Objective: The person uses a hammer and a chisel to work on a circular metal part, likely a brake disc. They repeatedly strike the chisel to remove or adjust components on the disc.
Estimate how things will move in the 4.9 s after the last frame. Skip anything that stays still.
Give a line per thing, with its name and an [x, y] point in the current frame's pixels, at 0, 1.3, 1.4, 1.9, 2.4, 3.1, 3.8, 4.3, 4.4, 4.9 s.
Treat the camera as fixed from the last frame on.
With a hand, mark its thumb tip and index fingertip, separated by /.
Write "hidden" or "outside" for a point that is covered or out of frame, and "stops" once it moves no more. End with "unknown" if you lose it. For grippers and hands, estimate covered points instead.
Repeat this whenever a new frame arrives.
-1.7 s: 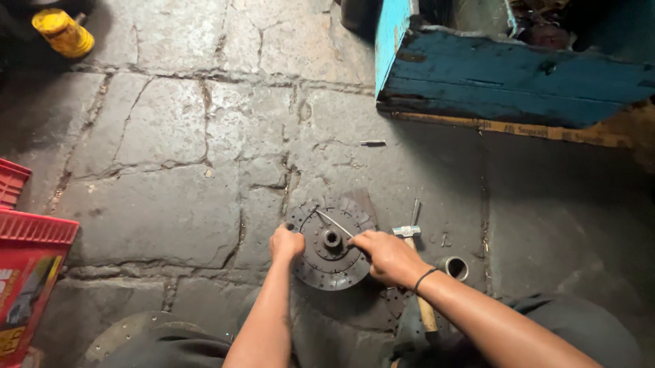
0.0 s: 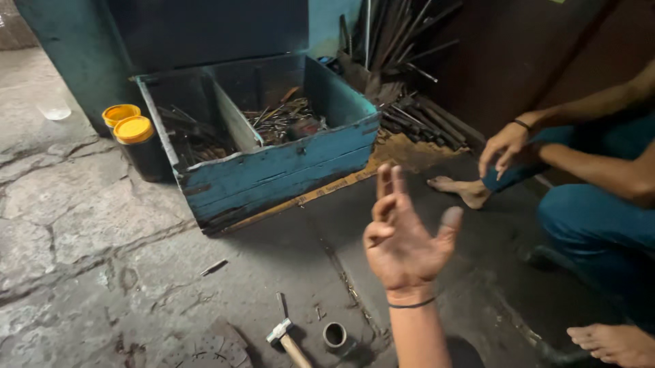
wooden-handled hammer: [295, 353] [279, 340] [270, 356] outside outside outside outside outside outside outside
green-handled screwdriver (chisel): hidden outside outside [200, 365] outside outside outside outside outside outside
right hand: [457, 209]/[395, 172] [279, 352]/[285, 352] outside/[274, 361] outside outside outside outside outside outside outside

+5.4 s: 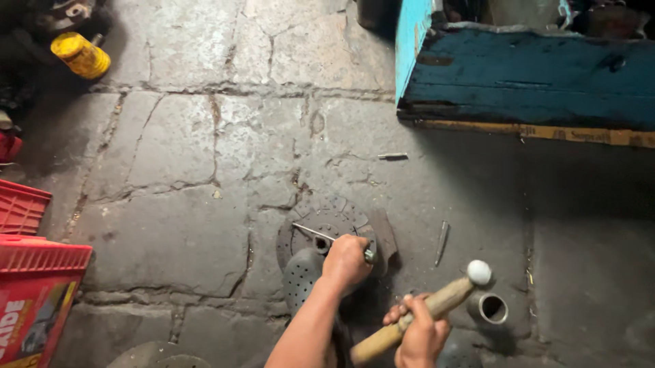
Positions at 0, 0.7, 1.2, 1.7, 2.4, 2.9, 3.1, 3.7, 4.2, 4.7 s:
wooden-handled hammer: [425, 312] [373, 298] [402, 301] [407, 301] [371, 300] [368, 301] [385, 290] [410, 287] [362, 271] [369, 275]
green-handled screwdriver (chisel): [334, 240] [329, 231] [330, 227] [328, 227] [329, 229] [324, 233] [321, 231] [321, 224] [318, 212] [298, 223]
left hand: [365, 259]/[364, 253] [355, 254]/[357, 246] [364, 231]/[358, 230] [365, 228]/[356, 228] [359, 239]/[359, 230] [357, 246]/[356, 240] [355, 245]/[351, 241] [351, 227]/[348, 224] [347, 209]/[346, 204] [319, 212]/[315, 211]
right hand: [403, 301]/[409, 302] [355, 307]/[364, 306] [387, 290]/[393, 293] [390, 291]/[395, 293] [368, 289]/[369, 291] [352, 301]/[360, 296] [370, 282]/[378, 282] [382, 277]/[386, 279] [358, 255]/[361, 260] [350, 264]/[356, 259]

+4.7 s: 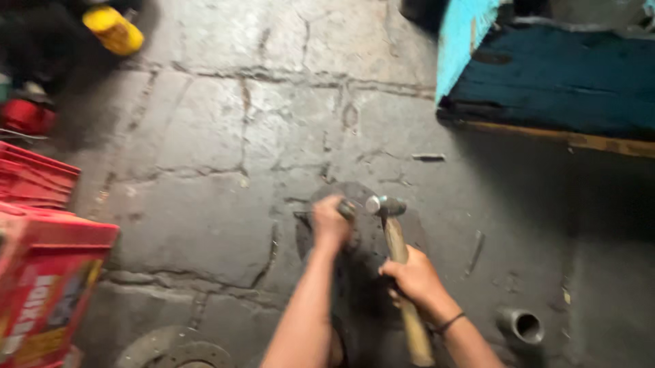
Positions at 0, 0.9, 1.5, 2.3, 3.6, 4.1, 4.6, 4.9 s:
wooden-handled hammer: [402, 274] [452, 228] [421, 206] [413, 246] [397, 256] [399, 257] [417, 261] [390, 255]
green-handled screwdriver (chisel): [327, 210] [345, 191] [344, 189] [351, 199] [339, 193] [347, 198] [337, 200] [336, 190]
left hand: [351, 201]/[346, 199] [376, 181]/[374, 179] [370, 176]/[366, 178] [380, 202]/[378, 198] [372, 188]/[369, 188] [365, 187]/[362, 187] [371, 196]/[364, 193] [369, 190]/[366, 187]
right hand: [383, 260]/[389, 256] [430, 223]/[438, 222] [393, 203]/[408, 197] [390, 233]/[398, 233] [384, 238]/[394, 234] [379, 238]/[387, 233] [398, 248]/[408, 243] [371, 245]/[382, 241]

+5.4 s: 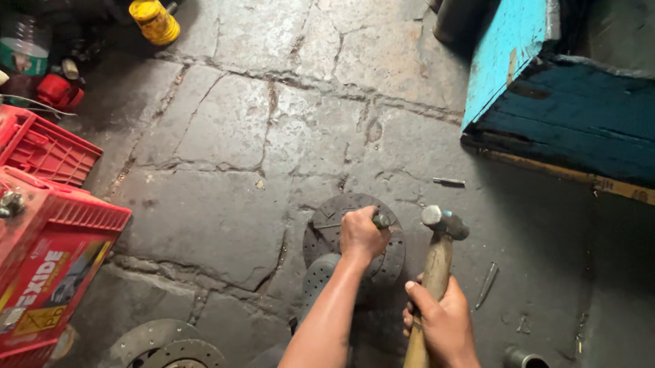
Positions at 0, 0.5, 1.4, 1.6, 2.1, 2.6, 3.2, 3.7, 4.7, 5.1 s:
wooden-handled hammer: [431, 291] [416, 290] [431, 298] [431, 301] [434, 305] [396, 322] [420, 320] [401, 323] [419, 301] [464, 323]
green-handled screwdriver (chisel): [349, 223] [349, 221] [354, 231] [354, 234] [352, 236] [351, 244] [351, 241] [351, 241] [319, 213] [281, 231]
left hand: [388, 226]/[378, 217] [387, 219]/[381, 215] [390, 236]/[387, 230] [389, 243]/[384, 238] [390, 241]/[385, 240] [385, 254]/[383, 248] [385, 251]/[383, 247] [383, 254]/[381, 247] [329, 201]/[325, 212] [276, 211]/[277, 216]
right hand: [410, 284]/[419, 281] [391, 276]/[402, 277] [411, 281]/[420, 278] [412, 284]/[420, 283] [416, 288]/[423, 287] [378, 311]/[388, 306] [403, 304]/[413, 301] [382, 313]/[392, 309] [398, 290]/[409, 289] [440, 314]/[452, 315]

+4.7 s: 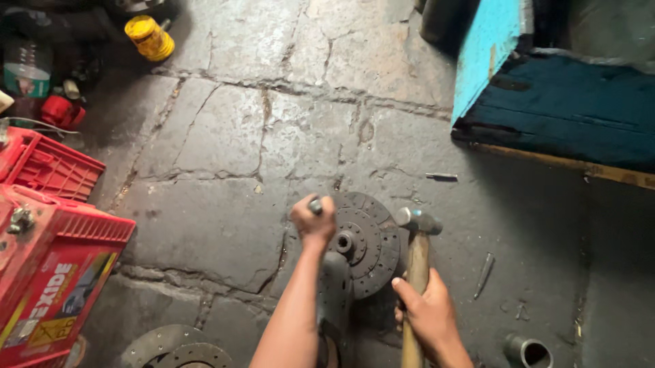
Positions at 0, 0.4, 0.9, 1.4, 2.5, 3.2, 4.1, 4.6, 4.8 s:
wooden-handled hammer: [416, 288] [460, 307] [570, 343] [514, 360] outside [546, 318] [535, 320] [559, 331] [545, 325]
green-handled screwdriver (chisel): [314, 210] [278, 230] [280, 253] [291, 250] [443, 305] [289, 279] [369, 321] [334, 312] [350, 318]
round metal clutch disc: [349, 243] [349, 243] [352, 240] [347, 243] [381, 260] [351, 243] [348, 239] [347, 236] [352, 241]
left hand: [323, 197]/[320, 208] [272, 210]/[273, 215] [309, 227]/[292, 234] [316, 232]/[306, 228] [483, 297]/[459, 299] [291, 235]/[280, 250] [387, 286]/[372, 293] [341, 271]/[337, 278] [354, 280]/[352, 296]
right hand: [395, 279]/[405, 278] [436, 300]/[448, 300] outside/[568, 349] outside/[518, 354] outside [537, 353]/[550, 319] [508, 352]/[521, 321] [530, 360]/[534, 323] [515, 351]/[519, 317]

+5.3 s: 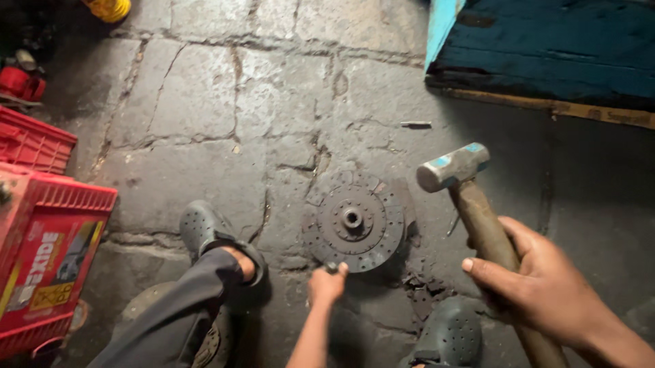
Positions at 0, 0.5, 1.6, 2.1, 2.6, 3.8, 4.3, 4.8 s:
wooden-handled hammer: [493, 250] [489, 247] outside outside [609, 289] [482, 310] [469, 326] [469, 323]
green-handled screwdriver (chisel): [332, 281] [302, 251] [291, 162] [328, 138] [429, 140] [479, 117] [453, 121] [378, 151]
round metal clutch disc: [353, 221] [355, 221] [423, 292] stops
left hand: [342, 267]/[329, 272] [313, 245]/[301, 220] [298, 104]/[292, 117] [376, 36]/[358, 79] [492, 113]/[464, 135] [533, 111]/[487, 117] [492, 120]/[464, 145] [399, 141]/[395, 153]
right hand: [463, 265]/[469, 239] [460, 262]/[463, 236] outside outside [582, 233]/[588, 250] [466, 276]/[471, 291] [461, 297]/[462, 306] [458, 295]/[459, 303]

